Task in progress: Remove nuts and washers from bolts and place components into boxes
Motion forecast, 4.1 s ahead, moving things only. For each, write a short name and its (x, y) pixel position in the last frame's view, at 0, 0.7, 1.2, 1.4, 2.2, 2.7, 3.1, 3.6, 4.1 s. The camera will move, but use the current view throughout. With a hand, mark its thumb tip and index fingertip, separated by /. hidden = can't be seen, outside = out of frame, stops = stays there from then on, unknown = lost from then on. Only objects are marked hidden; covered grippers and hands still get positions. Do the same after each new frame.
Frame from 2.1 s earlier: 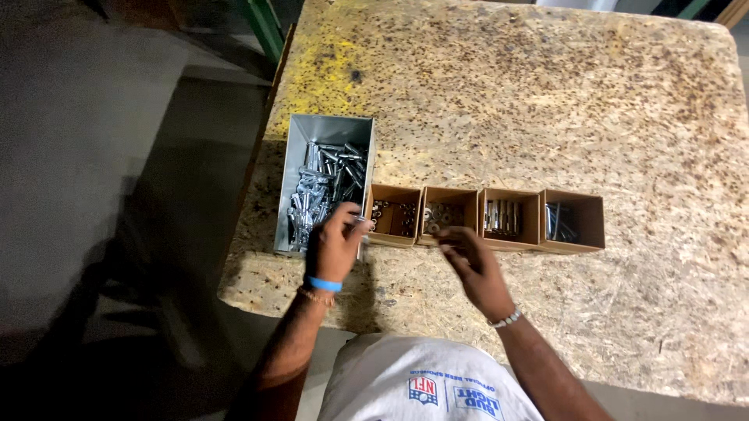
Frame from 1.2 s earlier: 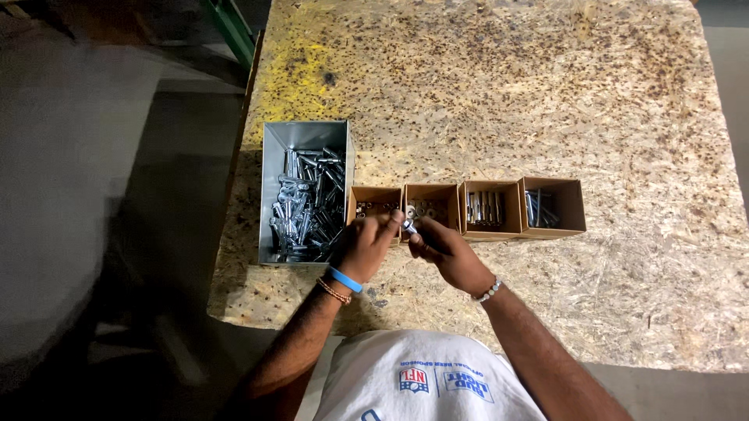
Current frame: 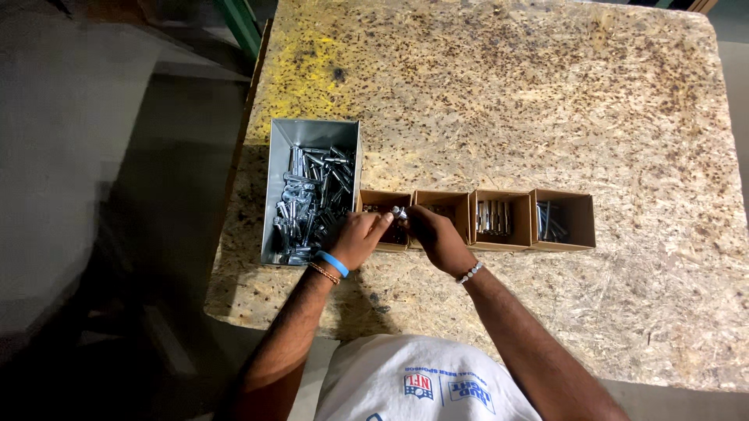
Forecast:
silver sleeve anchor bolt: (400, 214) (449, 231) (447, 265) (463, 268) (561, 249) hidden hidden hidden hidden
left hand: (386, 210)/(371, 242) (379, 222)/(369, 202) (440, 267)/(437, 272) (461, 272)/(455, 277) (490, 201)/(483, 206) (482, 218)/(480, 220) (483, 221)/(482, 224) (490, 231)/(490, 224) (319, 222)/(315, 211)
right hand: (408, 223)/(402, 216) (444, 237)/(443, 221) (448, 273)/(445, 257) (457, 285)/(455, 260) (559, 267)/(573, 249) (544, 225)/(533, 222) (545, 220)/(541, 213) (514, 221)/(507, 214) (490, 248)/(478, 232)

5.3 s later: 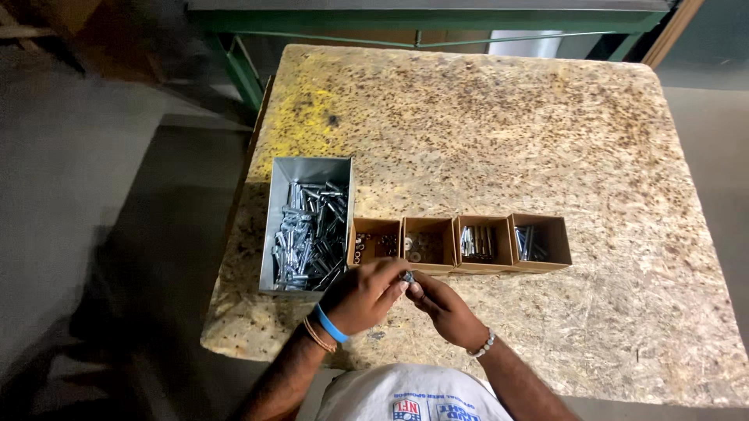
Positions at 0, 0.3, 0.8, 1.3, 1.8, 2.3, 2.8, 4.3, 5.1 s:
silver sleeve anchor bolt: (408, 278) (412, 283) (413, 268) (411, 270) (417, 258) (465, 278) (476, 275) (495, 303) (436, 271)
left hand: (403, 282)/(411, 265) (404, 273)/(399, 277) (405, 269)/(410, 264) (406, 254)/(396, 277) (405, 251)/(402, 258) (415, 369)/(401, 364) (422, 378)/(448, 373) (427, 369)/(423, 372) (428, 267)/(419, 257)
right hand: (412, 290)/(396, 280) (410, 288)/(398, 281) (416, 277)/(407, 270) (410, 279)/(402, 270) (417, 269)/(411, 262) (465, 282)/(457, 290) (474, 279)/(466, 287) (497, 307)/(484, 304) (442, 280)/(436, 271)

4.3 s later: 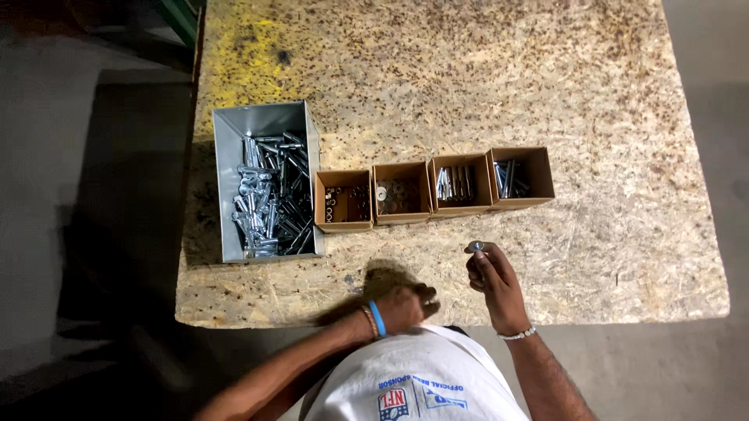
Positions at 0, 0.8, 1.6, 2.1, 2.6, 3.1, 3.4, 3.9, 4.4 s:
silver sleeve anchor bolt: (477, 250) (415, 223) (511, 211) hidden hidden hidden hidden hidden hidden
left hand: (414, 317)/(411, 320) (404, 221)/(395, 210) (464, 173)/(463, 166) (437, 179)/(439, 186) (345, 217)/(351, 221) (267, 187)/(268, 175) (275, 182)/(271, 179) (250, 179)/(252, 178) (257, 175)/(258, 179)
right hand: (479, 254)/(466, 252) (421, 233)/(415, 223) (512, 239)/(515, 214) (509, 179)/(504, 174) (455, 201)/(456, 200) (447, 196)/(449, 202) (440, 192)/(438, 191) (414, 205)/(407, 195) (398, 221)/(382, 219)

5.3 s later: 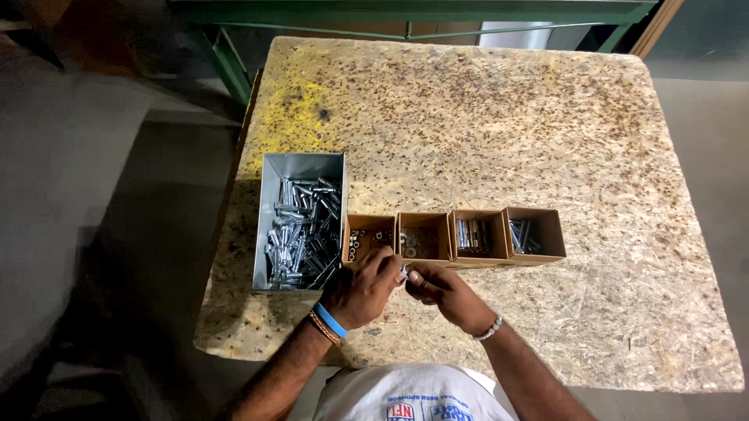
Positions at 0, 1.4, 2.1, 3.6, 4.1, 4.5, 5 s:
silver sleeve anchor bolt: (405, 272) (409, 270) (415, 257) hidden hidden hidden hidden
left hand: (402, 273)/(399, 270) (404, 245)/(396, 265) (389, 221)/(374, 250) (466, 228)/(464, 235) (363, 211)/(362, 222) (324, 220)/(327, 219) (321, 208)/(320, 204)
right hand: (409, 272)/(404, 288) (405, 280)/(402, 259) (418, 267)/(414, 257) (531, 247)/(535, 238) (527, 225)/(524, 218) (473, 266)/(468, 241) (425, 263)/(421, 257)

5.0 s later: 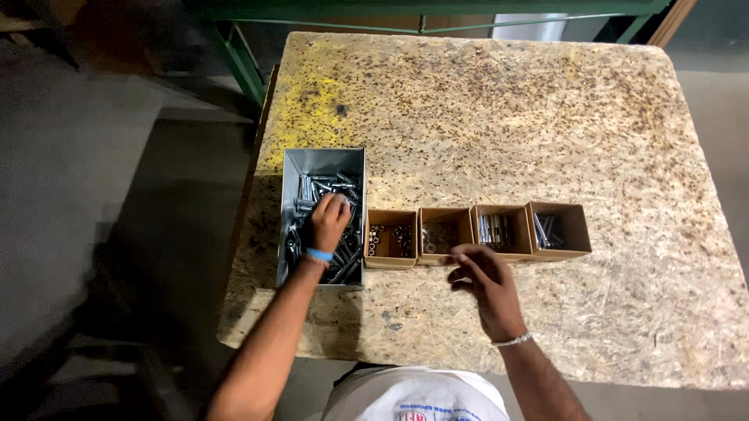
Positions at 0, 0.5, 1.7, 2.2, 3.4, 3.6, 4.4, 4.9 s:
silver sleeve anchor bolt: (345, 205) (415, 267) (444, 270) (437, 267) (443, 246) (455, 261) (478, 260) (500, 241)
left hand: (346, 203)/(345, 198) (395, 309)/(407, 303) (434, 267)/(437, 269) (427, 248)/(415, 278) (429, 246)/(422, 255) (457, 263)/(449, 264) (473, 232)/(461, 230) (476, 239)/(461, 235)
right hand: (457, 257)/(453, 251) (420, 283)/(406, 274) (437, 280)/(443, 270) (434, 279)/(435, 260) (451, 262)/(444, 254) (456, 266)/(454, 256) (470, 284)/(475, 284) (484, 248)/(495, 250)

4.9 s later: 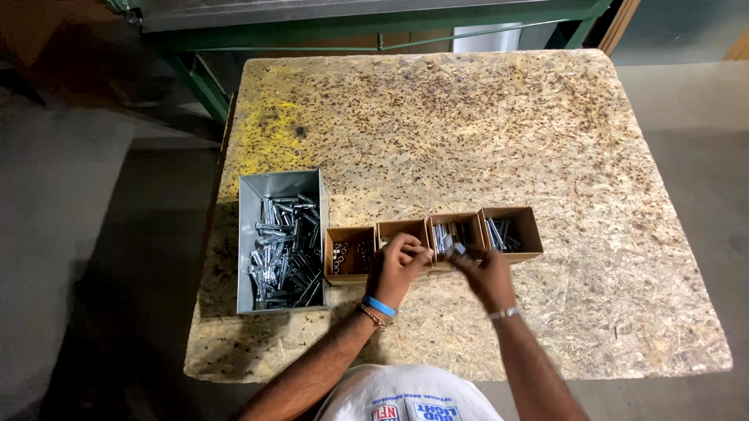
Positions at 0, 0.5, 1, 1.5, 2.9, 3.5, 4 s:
left hand: (431, 250)/(418, 247) (371, 253)/(372, 258) (279, 258)/(276, 258) (291, 243)/(293, 234) (381, 293)/(376, 306) (377, 280)/(373, 298) (384, 274)/(375, 291)
right hand: (443, 258)/(456, 258) (447, 239)/(449, 233) (510, 221)/(520, 218) (439, 269)/(435, 251) (389, 315)/(391, 287) (396, 310)/(395, 278) (388, 288)/(384, 298)

